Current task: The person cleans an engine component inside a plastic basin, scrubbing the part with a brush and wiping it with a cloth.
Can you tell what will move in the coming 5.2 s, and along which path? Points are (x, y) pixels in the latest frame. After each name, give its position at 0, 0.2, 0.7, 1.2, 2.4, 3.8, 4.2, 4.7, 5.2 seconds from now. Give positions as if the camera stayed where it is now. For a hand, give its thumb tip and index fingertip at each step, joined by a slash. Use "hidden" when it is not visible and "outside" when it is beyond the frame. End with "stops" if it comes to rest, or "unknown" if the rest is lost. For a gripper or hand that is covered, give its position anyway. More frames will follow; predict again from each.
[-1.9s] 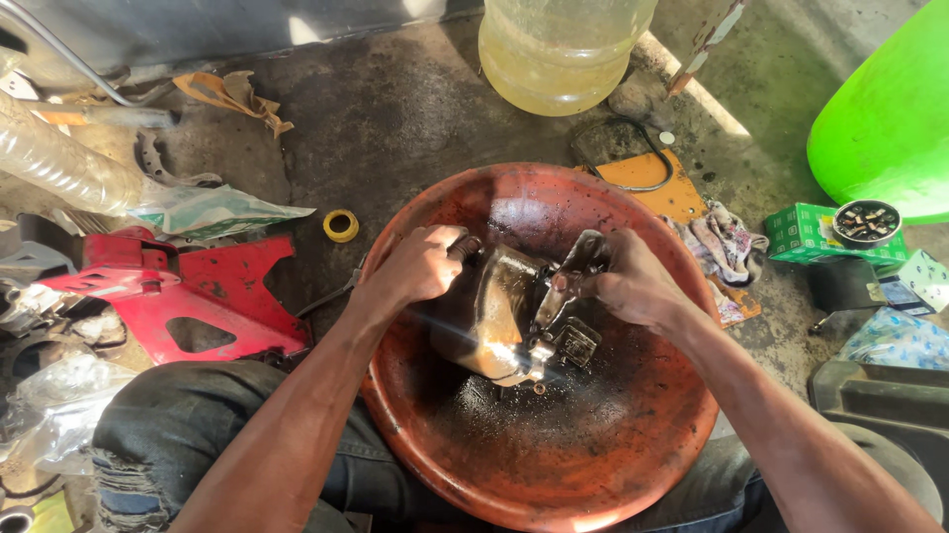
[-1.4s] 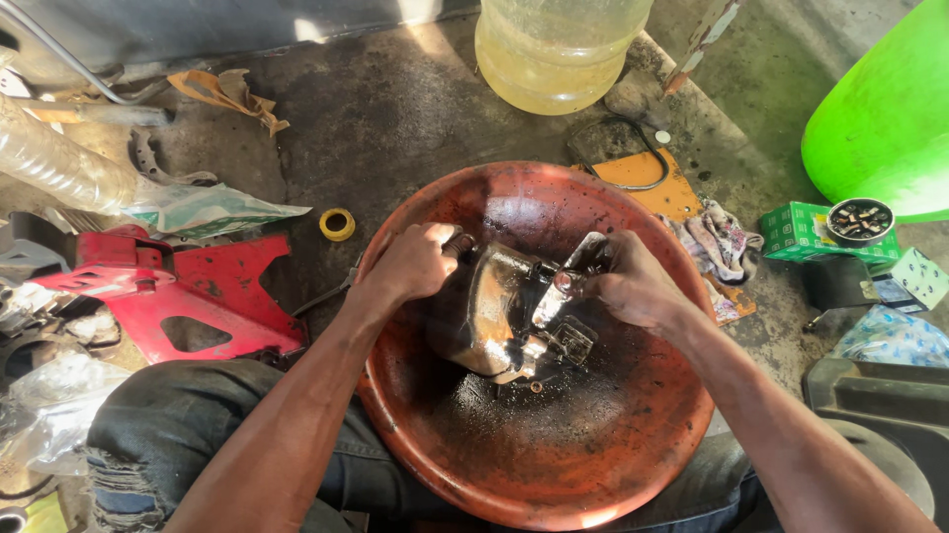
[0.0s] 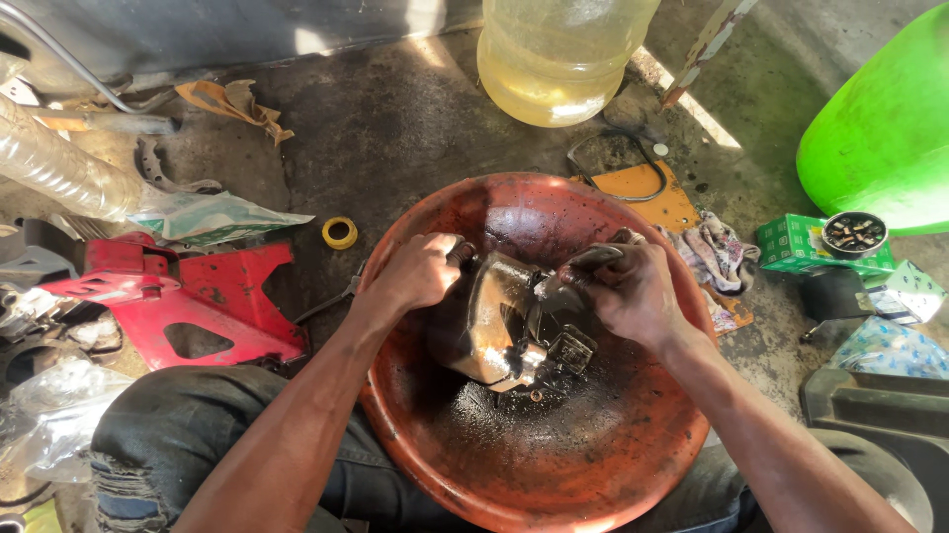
metal engine valve cover: (488, 320) (486, 320) (484, 322) (484, 322) (498, 325) (498, 266) (500, 270) (505, 283) (501, 288)
flat paintbrush with pale handle: (581, 266) (581, 265) (583, 267) (579, 270) (567, 281) (599, 237) (605, 225) (620, 221) (591, 236)
left hand: (450, 272)/(449, 246) (441, 274)/(445, 280) (451, 272)/(456, 269) (445, 276)/(449, 281) (459, 280)/(467, 239) (440, 261)/(437, 289) (441, 261)/(442, 292) (438, 264)/(431, 278) (436, 277)/(426, 264)
right hand: (578, 282)/(566, 274) (581, 278)/(572, 270) (573, 287)/(559, 278) (579, 290)/(564, 282) (563, 278)/(573, 289) (598, 231)/(599, 241) (609, 221)/(601, 219) (631, 220)/(624, 216) (592, 245)/(589, 234)

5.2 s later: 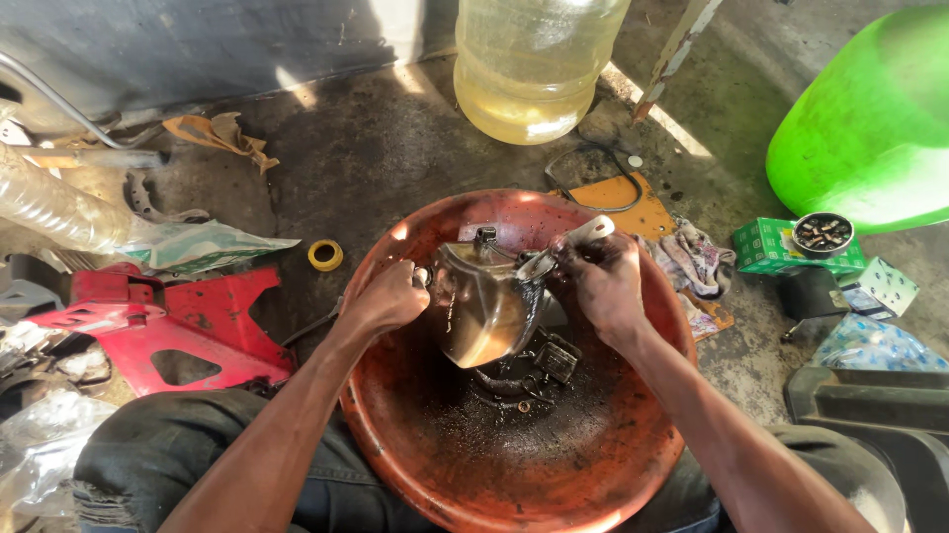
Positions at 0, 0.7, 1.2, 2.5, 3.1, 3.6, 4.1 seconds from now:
metal engine valve cover: (483, 302) (489, 331) (528, 339) (517, 320) (507, 328) (503, 334) (502, 338)
flat paintbrush with pale handle: (564, 247) (563, 262) (572, 255) (556, 258) (543, 261) (526, 269) (525, 272)
left hand: (419, 294)/(411, 282) (452, 317)/(408, 299) (558, 338)/(503, 287) (486, 311)/(487, 285) (480, 334)/(476, 292) (485, 336)/(478, 287) (493, 344)/(480, 279)
right hand: (566, 256)/(562, 245) (577, 270)/(565, 258) (581, 267)/(588, 244) (546, 266)/(546, 263) (531, 270)/(527, 269) (517, 279)/(527, 270) (515, 283)/(516, 284)

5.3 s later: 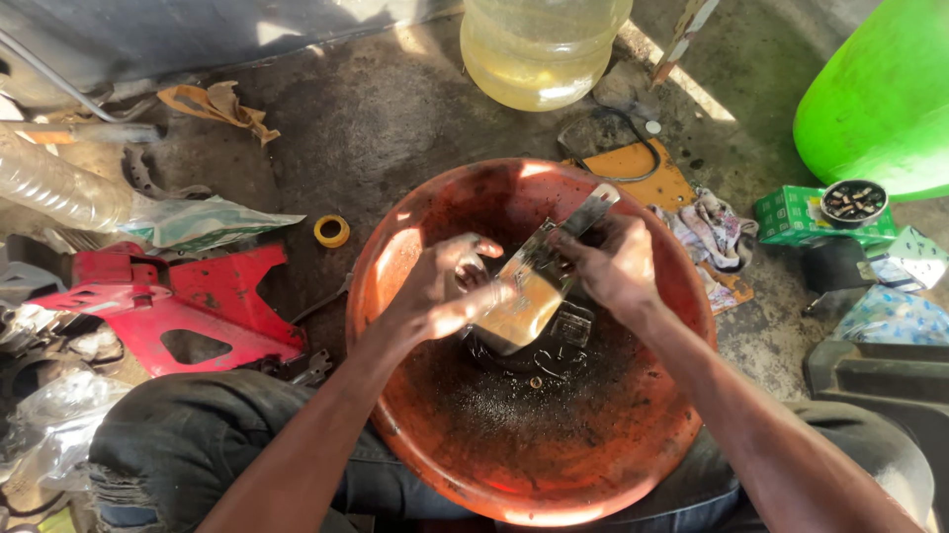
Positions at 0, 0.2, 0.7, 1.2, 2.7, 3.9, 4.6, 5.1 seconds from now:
flat paintbrush with pale handle: (571, 227) (572, 230) (566, 236) (579, 228) (575, 230) (538, 266) (540, 267) (526, 271)
left hand: (506, 289)/(493, 256) (499, 214)/(496, 228) (516, 224)/(510, 226) (507, 212)/(502, 218) (504, 216)/(502, 228) (513, 221)/(500, 217) (518, 219)/(507, 217) (517, 228)/(511, 220)
right hand: (551, 241)/(551, 241) (548, 252)/(551, 253) (549, 251)/(550, 248) (559, 234)/(560, 234) (551, 241)/(557, 243) (539, 283)/(541, 283) (535, 289)/(537, 284) (516, 291)/(512, 281)

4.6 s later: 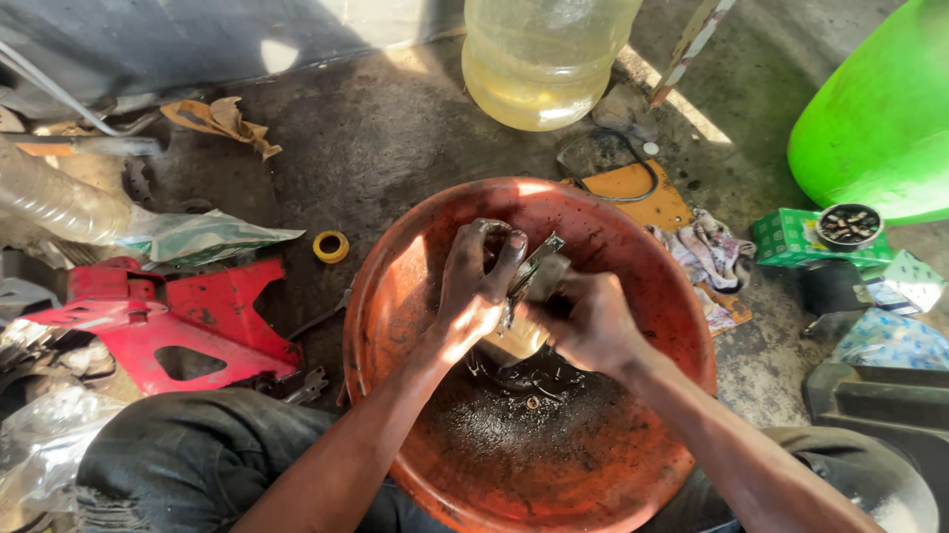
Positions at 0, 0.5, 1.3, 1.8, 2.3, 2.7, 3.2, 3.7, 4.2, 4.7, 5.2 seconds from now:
metal engine valve cover: (516, 321) (513, 316) (516, 316) (525, 309) (522, 312) (526, 309) (526, 305) (526, 304) (526, 306) stops
flat paintbrush with pale handle: (543, 283) (529, 288) (584, 241) (593, 227) (570, 223) (578, 222) (585, 230) (591, 224) (599, 366) (543, 406) (543, 406)
right hand: (538, 305)/(539, 299) (519, 308)/(515, 298) (561, 261)/(560, 255) (579, 235)/(578, 232) (560, 238)/(578, 231) (560, 231)/(554, 229) (566, 239)/(565, 237) (575, 240)/(582, 236) (591, 350)/(602, 344) (587, 348)/(590, 323) (580, 338)/(585, 300)

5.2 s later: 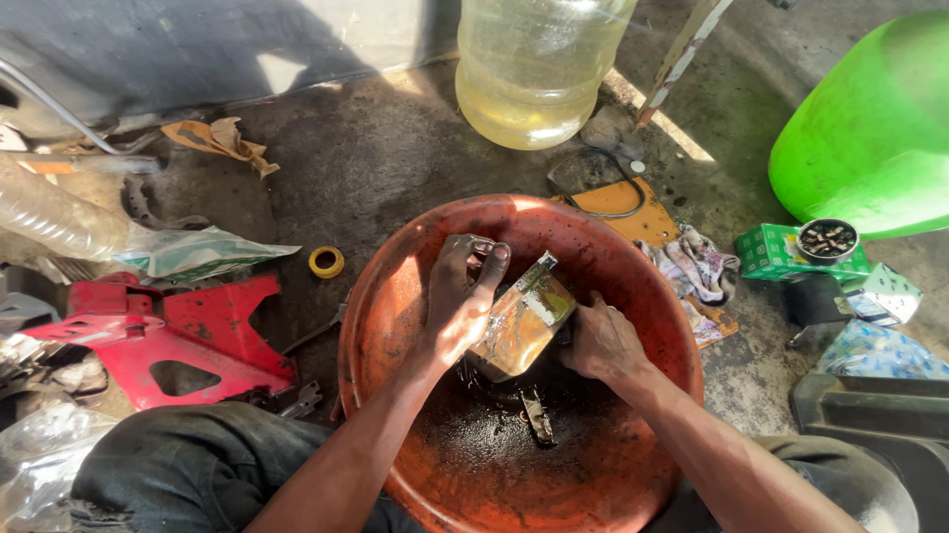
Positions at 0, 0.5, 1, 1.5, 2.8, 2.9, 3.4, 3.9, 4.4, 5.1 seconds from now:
metal engine valve cover: (517, 321) (519, 321) (510, 330) (510, 326) (519, 318) (514, 319) (506, 325) (514, 327) (529, 348) (515, 345)
small dark oily cloth: hidden (591, 343) (532, 281) (534, 283) (566, 259) (558, 270) (523, 322) (506, 354) (565, 326) (563, 309)
left hand: (507, 248)/(497, 253) (487, 249)/(485, 258) (488, 245)/(485, 248) (487, 256)/(489, 236) (498, 235)/(491, 253) (498, 239)/(493, 253) (476, 245)/(480, 252) (485, 253)/(483, 241) (529, 283)/(509, 265) (524, 255)/(527, 238)
right hand: (571, 348)/(576, 311) (595, 356)/(595, 320) (511, 297)/(513, 276) (520, 288)/(521, 268) (560, 263)/(559, 249) (557, 274)/(551, 259) (514, 329)/(516, 303) (509, 364)/(518, 346) (550, 333)/(548, 315) (568, 314)/(553, 301)

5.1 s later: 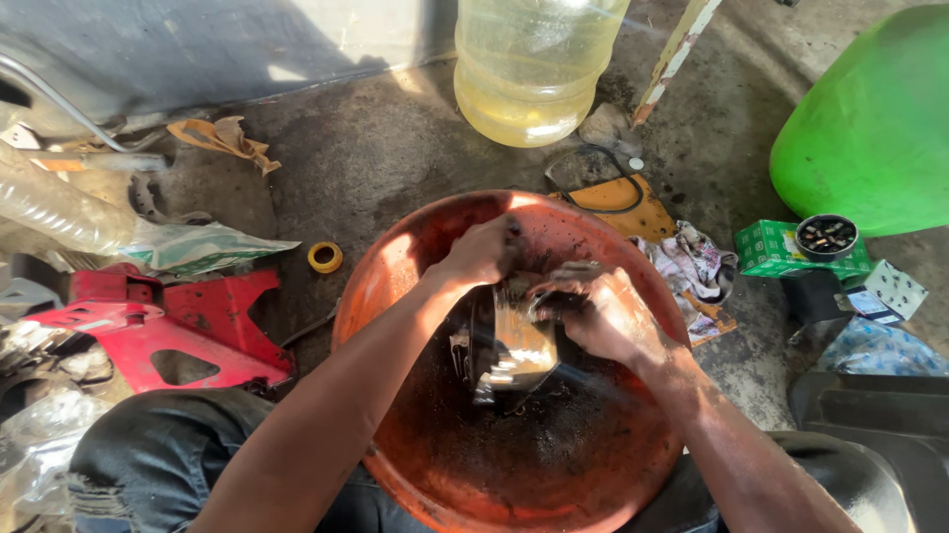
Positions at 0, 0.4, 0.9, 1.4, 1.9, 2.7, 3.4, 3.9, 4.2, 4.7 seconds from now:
metal engine valve cover: (507, 338) (519, 345) (521, 357) (532, 345) (532, 346) (492, 380) (499, 384) (507, 375) (513, 362) (504, 365)
small dark oily cloth: (552, 301) (573, 282) (562, 327) (579, 323) (600, 281) (554, 315) (557, 321) (560, 332) (569, 294) hidden
left hand: (516, 249)/(520, 233) (507, 292)/(499, 243) (559, 385)/(557, 311) (562, 387)/(563, 274) (530, 361)/(541, 281) (490, 392)/(497, 307) (535, 392)/(519, 298) (536, 399)/(522, 303) (542, 387)/(527, 301) (526, 374)/(517, 293)
right hand: (557, 306)/(541, 293) (572, 293)/(567, 272) (570, 339)/(548, 321) (588, 323)/(558, 308) (622, 300)/(602, 261) (558, 324)/(559, 311) (579, 322)/(544, 307) (578, 337)/(536, 336) (584, 303)/(561, 271) (585, 337)/(591, 318)

